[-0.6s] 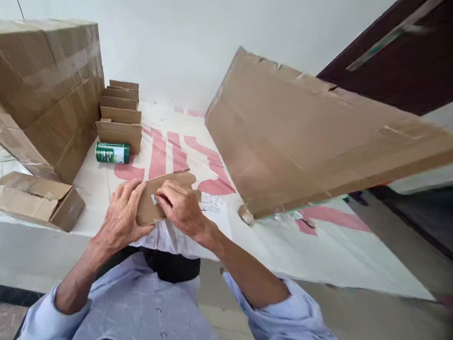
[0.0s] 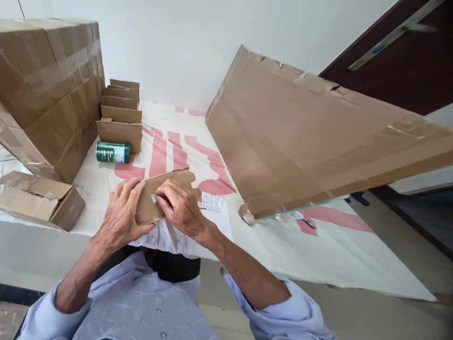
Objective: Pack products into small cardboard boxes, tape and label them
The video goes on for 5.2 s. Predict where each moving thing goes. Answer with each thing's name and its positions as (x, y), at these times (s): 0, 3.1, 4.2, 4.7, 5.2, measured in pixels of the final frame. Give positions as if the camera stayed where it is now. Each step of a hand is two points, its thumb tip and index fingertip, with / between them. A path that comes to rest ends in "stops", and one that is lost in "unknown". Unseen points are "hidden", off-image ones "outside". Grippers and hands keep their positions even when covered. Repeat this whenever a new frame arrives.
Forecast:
small open cardboard box: (164, 194) hidden (160, 178) stops
small white label sticker: (154, 198) (224, 197) (221, 196) stops
right hand: (159, 194)/(156, 200) (227, 199)/(226, 200) (222, 202)/(217, 198) (223, 198)/(219, 199) (220, 198)/(218, 198)

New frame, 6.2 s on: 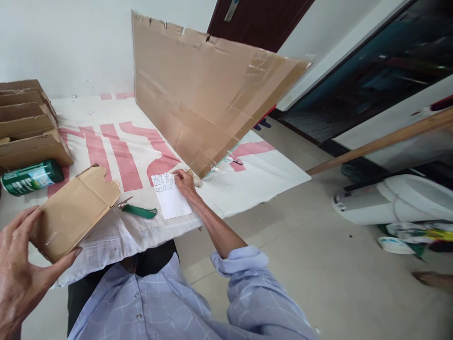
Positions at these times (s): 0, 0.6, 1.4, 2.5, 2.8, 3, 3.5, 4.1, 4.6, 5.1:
small open cardboard box: (74, 213) (73, 214) (79, 199) stops
small white label sticker: (173, 174) (176, 180) (166, 195) (155, 209) (157, 206) (160, 207) (174, 175) stops
left hand: (75, 243)/(44, 204) (74, 245)/(41, 206) (136, 227)/(131, 211) (162, 211)/(156, 215) (163, 212)/(160, 215) (163, 212)/(162, 214) (127, 225)/(128, 225) stops
right hand: (176, 177)/(171, 176) (177, 175)/(179, 177) (174, 191)/(176, 196) (155, 213)/(157, 211) (159, 207)/(159, 212) (162, 204)/(162, 209) (176, 175)/(177, 177) stops

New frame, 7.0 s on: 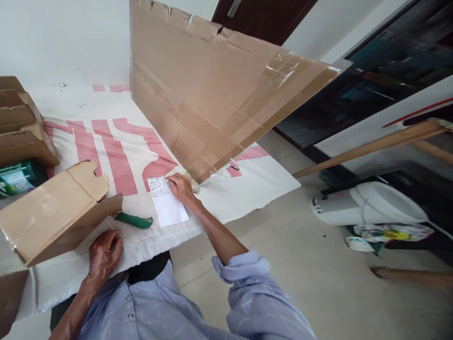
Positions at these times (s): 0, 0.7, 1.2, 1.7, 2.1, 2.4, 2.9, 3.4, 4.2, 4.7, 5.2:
small open cardboard box: (57, 214) (57, 214) (57, 214) (62, 208) (50, 219) (49, 235) (87, 283) (103, 264) (9, 223) outside outside
left hand: (117, 238)/(121, 234) (117, 242)/(122, 238) (85, 258)/(81, 244) (55, 230)/(21, 197) (3, 274)/(13, 242) (19, 273)/(28, 258) unknown
right hand: (170, 182)/(164, 182) (168, 186)/(165, 185) (172, 183)/(169, 184) (166, 190)/(165, 189) (126, 252)/(120, 198) (97, 309)/(102, 216) (133, 272)/(126, 216) (130, 268)/(126, 222) unknown

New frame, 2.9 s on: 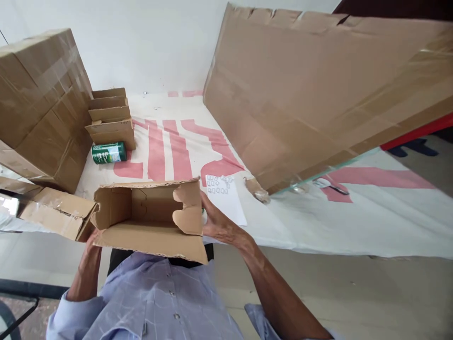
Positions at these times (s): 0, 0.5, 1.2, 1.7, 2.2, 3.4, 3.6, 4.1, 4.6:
small open cardboard box: (150, 219) (163, 211) (111, 169) (104, 148) (110, 139) stops
small taped cardboard box with red packets: (60, 213) (60, 213) (60, 213) (60, 213) (60, 213) (121, 208) (120, 209) (125, 209) (130, 211)
green utility knife: (182, 202) (182, 202) (182, 202) (182, 202) (182, 202) (177, 198) (178, 200) (181, 194) (151, 199)

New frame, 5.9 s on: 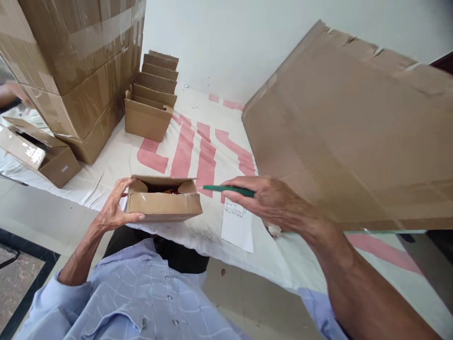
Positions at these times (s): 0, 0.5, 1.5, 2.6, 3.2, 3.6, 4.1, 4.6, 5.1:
green utility knife: (230, 190) (212, 215) stops
left hand: (144, 218)/(137, 181) (146, 220)/(140, 184) (148, 222)/(142, 189) (141, 213)/(137, 177) (141, 212)/(140, 187) (139, 218)/(139, 201) (139, 224)/(142, 201) (141, 229)/(140, 204) (141, 227)/(144, 201)
right hand: (218, 188)/(220, 189) (211, 194)/(206, 193) (141, 197)/(137, 202) (198, 206)/(193, 204) (196, 209)/(196, 212) (198, 205)/(196, 210) (167, 204)/(167, 198) (163, 199)/(162, 203) (166, 194)/(168, 204)

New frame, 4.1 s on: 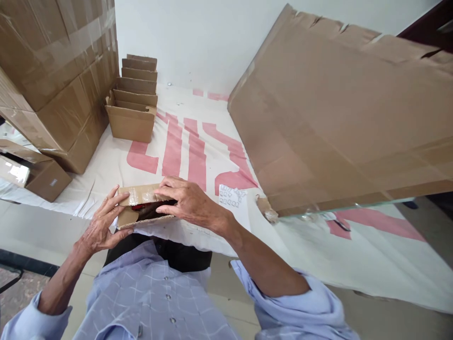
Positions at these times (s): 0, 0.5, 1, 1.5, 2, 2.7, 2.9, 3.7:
small taped cardboard box with red packets: (147, 207) (148, 210) (148, 209) (150, 211) (150, 210) (156, 208) stops
left hand: (132, 230)/(132, 207) (133, 235)/(126, 211) (133, 233)/(132, 207) (132, 234)/(133, 208) (132, 233)/(132, 207) (135, 232)/(137, 203) (136, 231)/(139, 201) (136, 227)/(147, 208)
right hand: (157, 207)/(155, 201) (152, 203)/(151, 206) (153, 198)/(158, 207) (155, 195)/(161, 202) (153, 203)/(153, 203) (150, 189)/(154, 191) (151, 188)/(154, 190) (146, 190)/(155, 196)

